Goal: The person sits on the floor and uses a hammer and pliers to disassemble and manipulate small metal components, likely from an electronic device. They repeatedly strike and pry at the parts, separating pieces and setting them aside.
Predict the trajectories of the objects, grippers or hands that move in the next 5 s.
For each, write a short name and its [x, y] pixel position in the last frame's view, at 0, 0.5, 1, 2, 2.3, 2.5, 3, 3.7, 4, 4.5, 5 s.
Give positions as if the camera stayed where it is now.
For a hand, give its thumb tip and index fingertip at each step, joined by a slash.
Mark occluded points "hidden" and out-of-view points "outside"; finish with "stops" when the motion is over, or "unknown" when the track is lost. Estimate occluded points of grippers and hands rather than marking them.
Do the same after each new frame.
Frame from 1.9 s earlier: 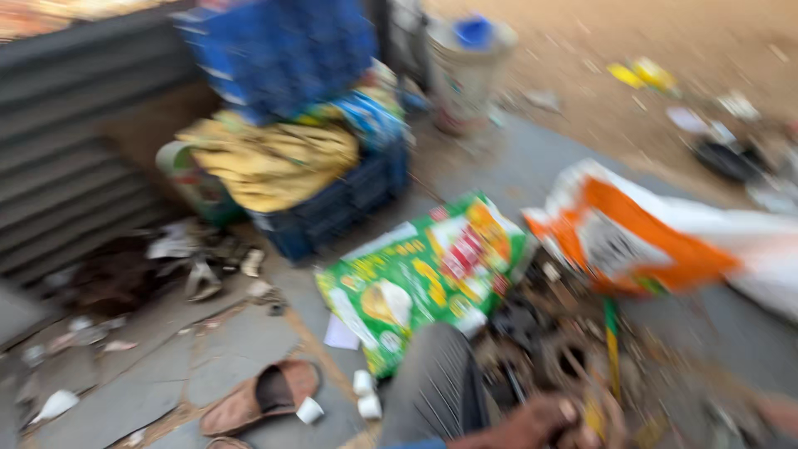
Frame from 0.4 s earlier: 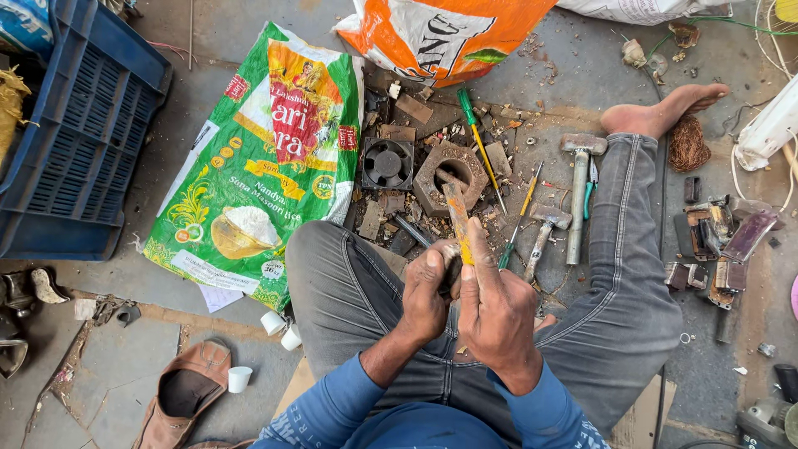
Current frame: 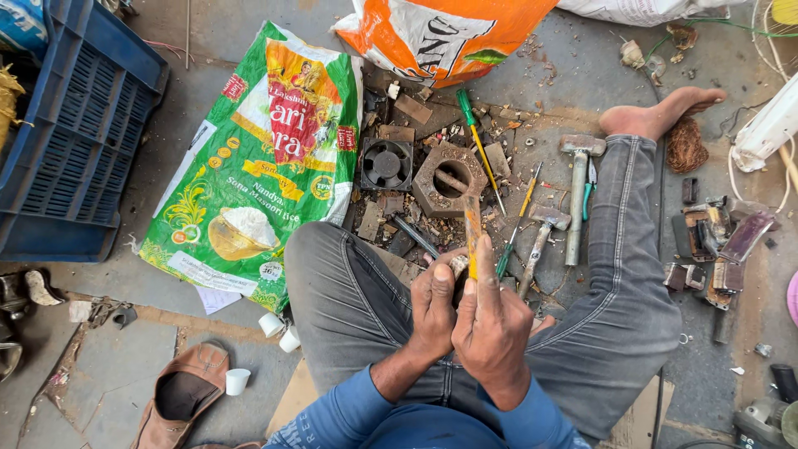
yellow-handled rusty knife: [473, 237] [483, 253] [453, 263] [470, 265] [450, 272] [438, 291] [436, 305] [435, 285] [416, 231] [424, 223] [457, 264]
small transformer coil: [456, 264] [439, 260] [434, 250] [443, 274] [422, 267] [413, 250] [395, 241] [395, 248] [414, 268] [412, 262] [389, 230]
left hand: [443, 270]/[473, 256] [424, 254]/[461, 245] [416, 246]/[453, 245] [428, 273]/[444, 266] [409, 267]/[424, 261] [392, 243]/[404, 247] [372, 235]/[392, 244] [368, 231]/[402, 240] [393, 248]/[412, 246] [383, 238]/[407, 252] [369, 207]/[396, 215]
right hand: [472, 280]/[490, 235] [482, 293]/[495, 244] [454, 307]/[467, 257] [482, 308]/[485, 252] [459, 313]/[467, 256] [456, 330]/[455, 272] [474, 332]/[454, 277] [455, 322]/[456, 266] [443, 295]/[445, 238] [445, 278]/[449, 219] [472, 306]/[476, 253]

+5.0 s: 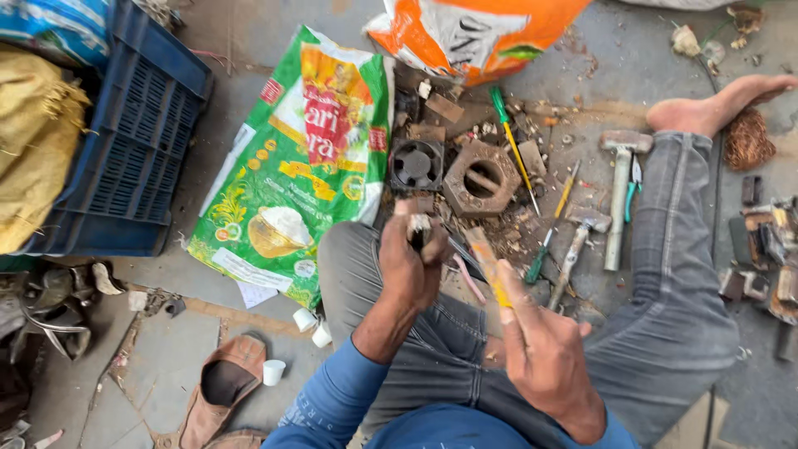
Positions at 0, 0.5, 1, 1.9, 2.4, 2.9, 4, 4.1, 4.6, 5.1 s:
yellow-handled rusty knife: [489, 268] [547, 261] hidden hidden hidden hidden [537, 267] stops
small transformer coil: [419, 232] [443, 228] [490, 258] [503, 247] [526, 245] [539, 258] [797, 293] stops
small metal core frame: hidden hidden hidden hidden [440, 178] [515, 191] [617, 119] stops
small transformer with square bobbin: [732, 283] [732, 283] [732, 283] [732, 283] [732, 283] [732, 283] [732, 283] [732, 283] [739, 293] [667, 231]
left hand: [400, 208]/[426, 217] [420, 209]/[450, 221] [487, 243]/[493, 263] [496, 259]/[491, 237] [445, 188]/[438, 177] [528, 198]/[517, 183] [422, 188]/[417, 181] [425, 188]/[419, 183] [427, 192]/[421, 189] [460, 229]/[461, 210]
right hand: [503, 312]/[508, 257] [550, 280]/[561, 270] [530, 268]/[531, 252] [520, 258]/[525, 239] [533, 254]/[534, 241] [525, 258]/[526, 246] [781, 301]/[788, 293] [743, 306]/[759, 308] [703, 290]/[722, 308] [630, 248]/[632, 233]

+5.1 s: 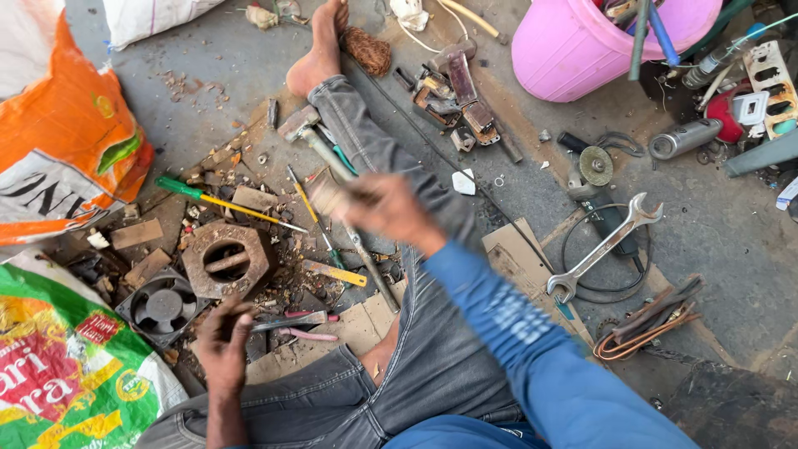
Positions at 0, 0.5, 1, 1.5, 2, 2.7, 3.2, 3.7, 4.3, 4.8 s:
small transformer with square bobbin: [332, 200] [298, 304] [303, 305] [304, 306] [297, 280] [277, 298] [296, 298] [265, 251] [272, 253] [254, 242]
left hand: [245, 317]/[235, 299] [290, 320]/[285, 297] [298, 320]/[289, 296] [301, 316]/[292, 295] [263, 298]/[274, 290] [283, 297]/[287, 284] [299, 302]/[288, 280] [268, 294]/[264, 289] [254, 295]/[257, 294] [253, 295]/[257, 296]
right hand: [345, 218]/[341, 201] [308, 317]/[311, 295] [305, 318]/[299, 298] [303, 325]/[307, 300] [309, 268]/[303, 284] [287, 310]/[273, 281] [304, 280]/[304, 293] [263, 260]/[269, 230] [276, 257]/[279, 238] [270, 253]/[269, 225]

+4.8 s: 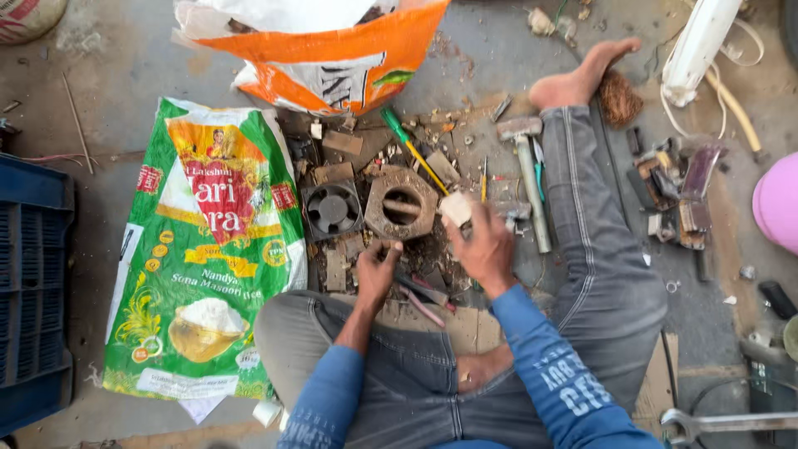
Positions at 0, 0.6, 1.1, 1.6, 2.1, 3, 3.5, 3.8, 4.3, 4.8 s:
small transformer with square bobbin: [456, 208] [456, 212] [431, 255] [428, 267] [424, 262] [418, 269] [421, 263] [412, 259] [410, 259] [377, 246]
thin yellow screwdriver with dark green handle: [484, 182] [484, 182] [484, 182] [484, 182] [484, 182] [484, 182] [484, 182] [484, 182] [495, 213] [431, 317]
left hand: [399, 245]/[397, 247] [398, 246]/[397, 248] [413, 268]/[419, 238] [420, 283]/[426, 250] [429, 278]/[431, 246] [437, 290]/[428, 265] [433, 280]/[425, 254] [427, 275]/[423, 251] [411, 272]/[415, 246] [363, 237]/[373, 235]
right hand: [451, 223]/[467, 201] [440, 229]/[457, 206] [450, 245]/[424, 259] [443, 254]/[419, 271] [446, 258]/[444, 248] [425, 282]/[426, 263] [495, 252]/[497, 238] [483, 264]/[494, 263] [495, 253]/[509, 254] [477, 359]/[469, 326]

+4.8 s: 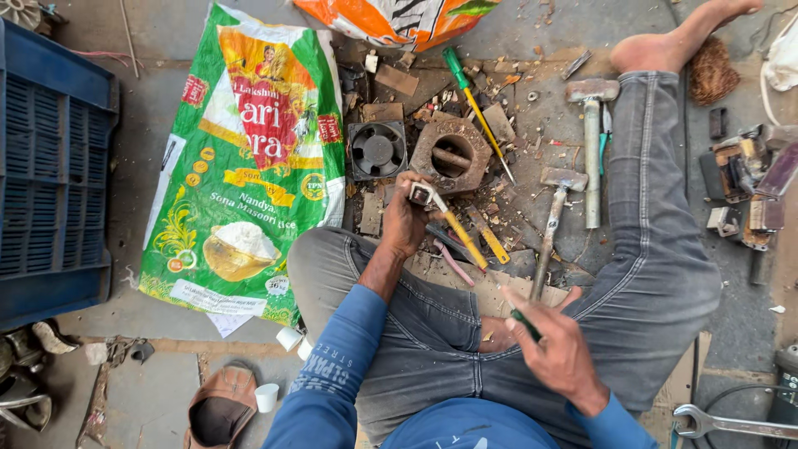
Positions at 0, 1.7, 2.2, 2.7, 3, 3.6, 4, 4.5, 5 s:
small transformer with square bobbin: [420, 193] [384, 183] [369, 183] [375, 187] [380, 189] [355, 194] [354, 201] [367, 197] [371, 199]
thin yellow screwdriver with dark green handle: [484, 268] hidden hidden [419, 270] [454, 275] [398, 276] [404, 278] [421, 271] [423, 264]
left hand: [407, 182]/[418, 181] [372, 160]/[378, 158] [353, 161]/[356, 161] [348, 158]/[351, 158] [370, 167]/[377, 173] [334, 180]/[345, 181] [330, 185]/[342, 184] [347, 176]/[359, 179] [358, 177]/[363, 179]

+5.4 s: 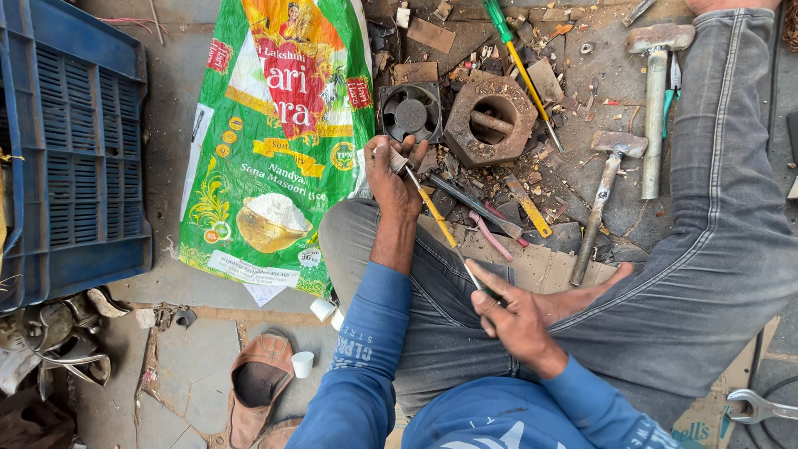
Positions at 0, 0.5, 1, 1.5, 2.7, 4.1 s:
small transformer with square bobbin: [398, 161] [394, 165] [391, 161] [392, 153] [405, 174] [383, 171]
thin yellow screwdriver with dark green handle: [454, 243] [453, 244] [447, 244] [454, 237] [484, 254] [451, 260]
left hand: [380, 142]/[384, 140] [378, 144]/[385, 146] [372, 145]/[376, 146] [370, 140]/[378, 139] [384, 146]/[395, 151] [352, 155]/[362, 154]
right hand: [474, 298]/[470, 264] [477, 295]/[468, 263] [467, 296]/[460, 264] [476, 286]/[466, 253] [515, 311]/[504, 272] [469, 319]/[463, 277]

